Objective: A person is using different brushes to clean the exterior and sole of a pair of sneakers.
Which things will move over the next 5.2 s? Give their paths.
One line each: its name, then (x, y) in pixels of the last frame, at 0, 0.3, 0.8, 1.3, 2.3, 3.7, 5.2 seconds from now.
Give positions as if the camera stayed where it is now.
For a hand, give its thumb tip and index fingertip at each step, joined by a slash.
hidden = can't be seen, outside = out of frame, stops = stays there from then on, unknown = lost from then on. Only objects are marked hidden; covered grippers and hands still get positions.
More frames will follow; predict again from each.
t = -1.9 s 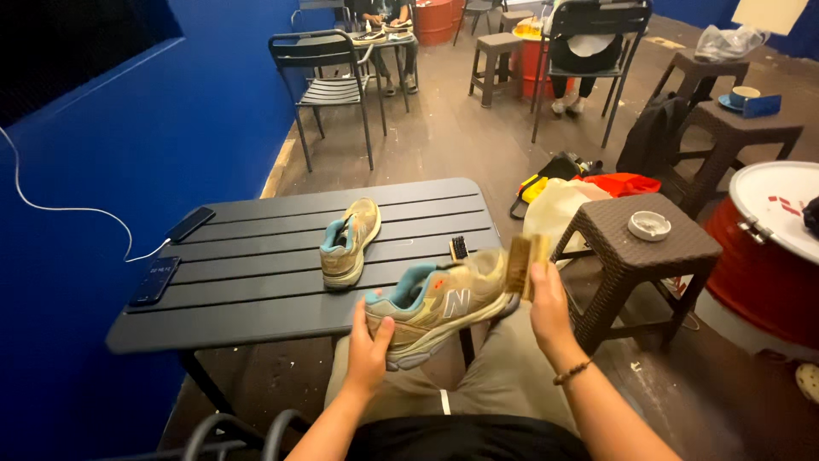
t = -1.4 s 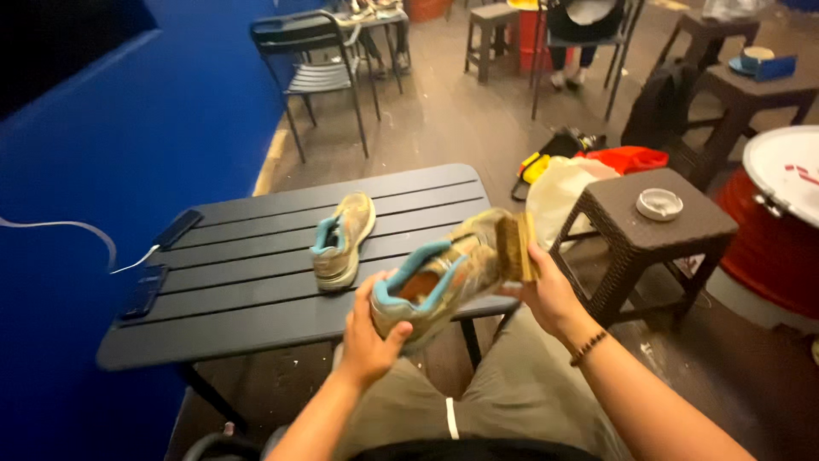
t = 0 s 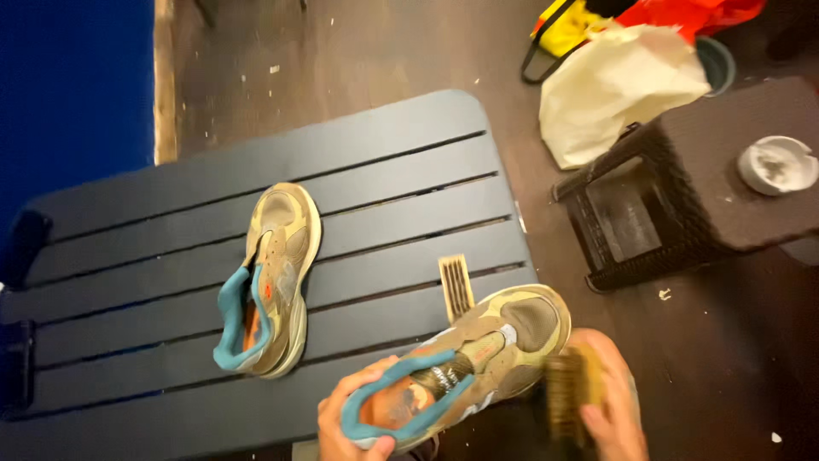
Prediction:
tan sneaker with blue lining: (458, 366) (460, 348) (450, 319) (433, 307) (443, 312) stops
wooden brush with tan bristles: (573, 391) (707, 422) (675, 405) (535, 289) (480, 313) (463, 346) (467, 345)
left hand: (392, 435)/(384, 372) (368, 426)/(366, 356) (365, 401)/(355, 332) (394, 346)/(386, 312) (427, 362)/(400, 317) (424, 349)/(405, 328) (423, 347)/(389, 327)
right hand: (586, 403)/(578, 344) (699, 440)/(698, 406) (665, 435)/(695, 385) (540, 312)/(545, 291) (472, 341)/(484, 296) (456, 374)/(462, 331) (472, 331)/(489, 312)

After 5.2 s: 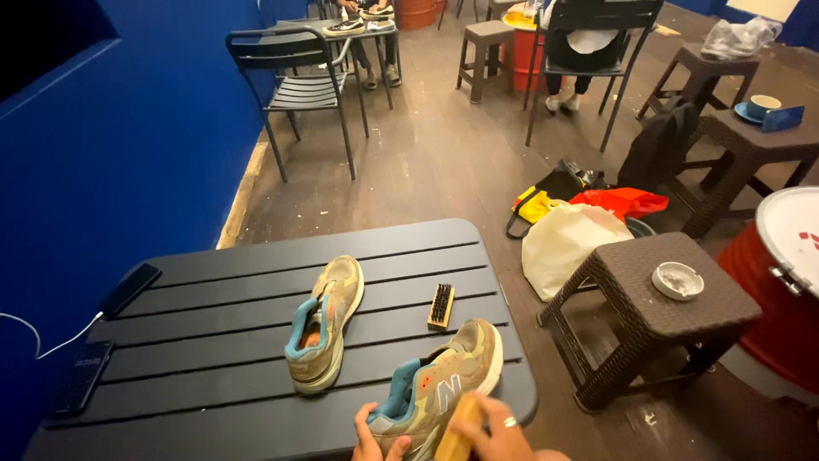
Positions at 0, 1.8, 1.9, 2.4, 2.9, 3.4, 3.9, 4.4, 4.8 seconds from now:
wooden brush with tan bristles: (458, 430) (482, 394) (462, 423) (449, 444) (474, 414) (501, 379) (469, 421) outside outside
right hand: (463, 416)/(482, 390) (457, 433)/(479, 390) (452, 443)/(469, 403) (450, 450)/(461, 417) unknown

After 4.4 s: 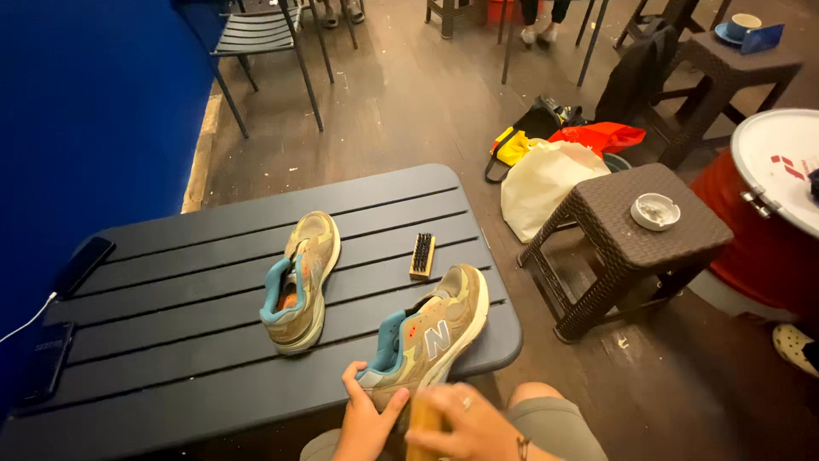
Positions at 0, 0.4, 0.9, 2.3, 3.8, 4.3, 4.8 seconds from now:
tan sneaker with blue lining: (427, 338) (426, 336) (422, 338) (435, 366) (429, 352) (434, 350) (438, 349)
wooden brush with tan bristles: (424, 426) (431, 415) (477, 330) (505, 313) (436, 384) (458, 346) (455, 355)
left hand: (402, 391)/(369, 368) (394, 383)/(367, 368) (393, 379)/(367, 368) (407, 430)/(361, 365) (421, 416)/(386, 386) (428, 416)/(394, 384) (427, 418)/(399, 386)
right hand: (422, 436)/(413, 421) (427, 422)/(427, 378) (459, 367)/(467, 327) (495, 328)/(511, 296) (433, 417)/(437, 368) (435, 392)/(455, 349) (445, 385)/(456, 344)

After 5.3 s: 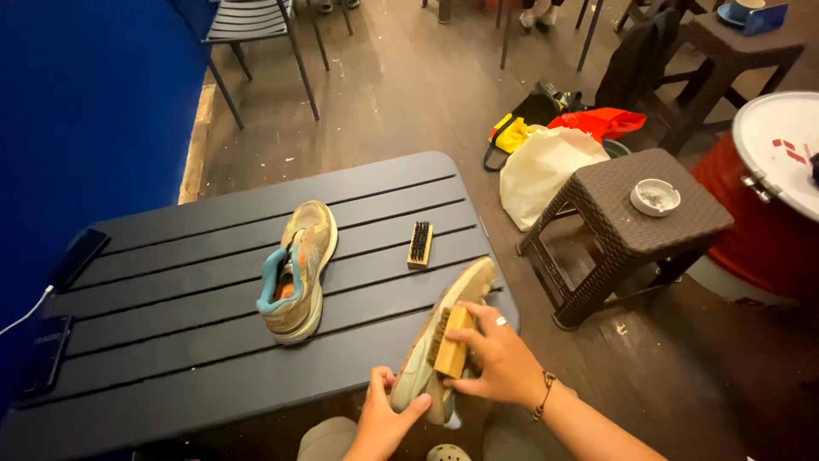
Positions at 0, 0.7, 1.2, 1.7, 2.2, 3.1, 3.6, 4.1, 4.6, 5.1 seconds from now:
tan sneaker with blue lining: (433, 339) (436, 354) (411, 352) (407, 339) (400, 327) (399, 329) (431, 347) (426, 335) (426, 333) (434, 334)
wooden brush with tan bristles: (452, 341) (477, 316) (490, 306) (485, 310) (481, 322) (458, 359) (476, 325) (479, 317) (490, 312) (466, 342)
left hand: (424, 400)/(395, 385) (414, 406)/(401, 362) (357, 359)/(322, 338) (368, 358)/(328, 329) (368, 361)/(321, 335) (429, 420)/(388, 353) (389, 417)/(397, 350) (411, 417)/(385, 347) (401, 400)/(384, 365) (407, 407)/(388, 371)
right hand: (448, 376)/(452, 330) (457, 352)/(477, 311) (491, 307)/(497, 286) (458, 343)/(487, 295) (460, 336)/(480, 314) (446, 371)/(459, 341) (481, 346)/(471, 309) (459, 347)/(478, 299) (466, 339)/(483, 298) (445, 366)/(469, 320)

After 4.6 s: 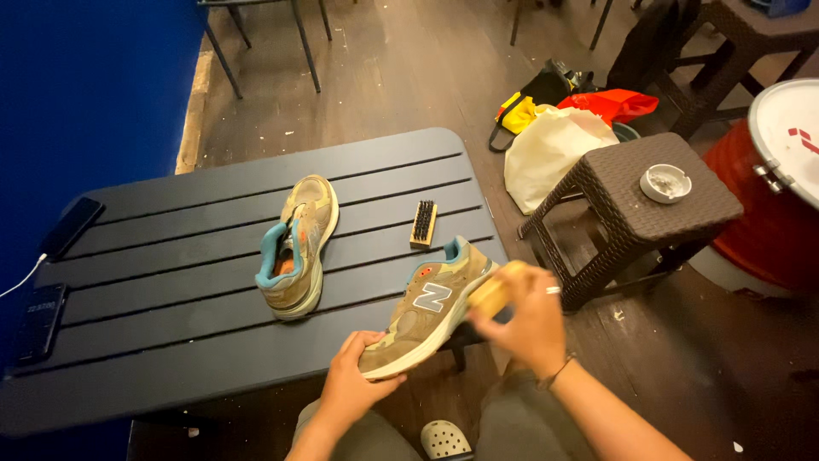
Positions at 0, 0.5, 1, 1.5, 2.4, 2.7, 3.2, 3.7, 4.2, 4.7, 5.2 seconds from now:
wooden brush with tan bristles: (495, 292) (470, 321) (472, 319) (496, 300) (505, 279) (490, 292) (513, 276) (519, 273) (474, 323) (496, 296) (513, 288)
right hand: (470, 318)/(489, 278) (447, 345)/(474, 299) (449, 344)/(470, 288) (475, 323)/(486, 281) (480, 310)/(495, 269) (473, 323)/(481, 278) (493, 301)/(504, 265) (494, 296)/(511, 258) (460, 347)/(467, 306) (478, 326)/(488, 287) (485, 310)/(507, 275)

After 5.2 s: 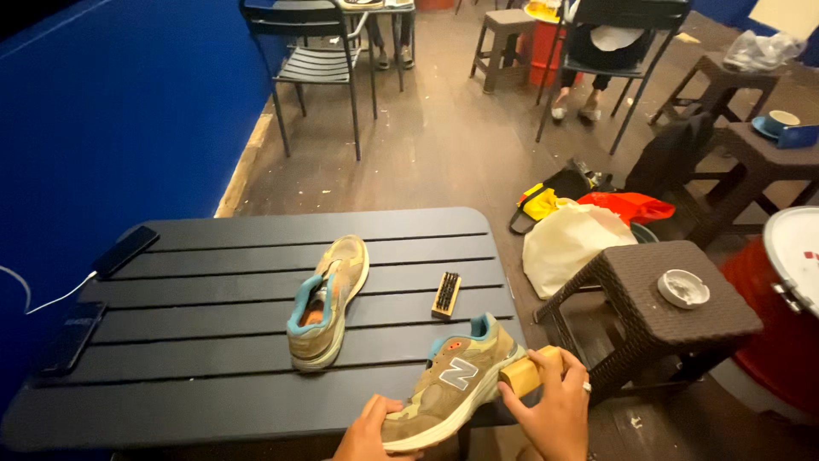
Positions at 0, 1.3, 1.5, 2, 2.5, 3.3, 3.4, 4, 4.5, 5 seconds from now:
wooden brush with tan bristles: (529, 371) (522, 372) (488, 403) (485, 408) (525, 368) (538, 359) (497, 390) (538, 361) (506, 382) (484, 401)
right hand: (499, 391)/(524, 358) (494, 389)/(515, 358) (474, 422)/(487, 381) (472, 440)/(475, 393) (497, 387)/(517, 355) (512, 371)/(538, 348) (480, 415)/(496, 374) (514, 373)/(534, 346) (487, 401)/(508, 365) (464, 427)/(480, 384)

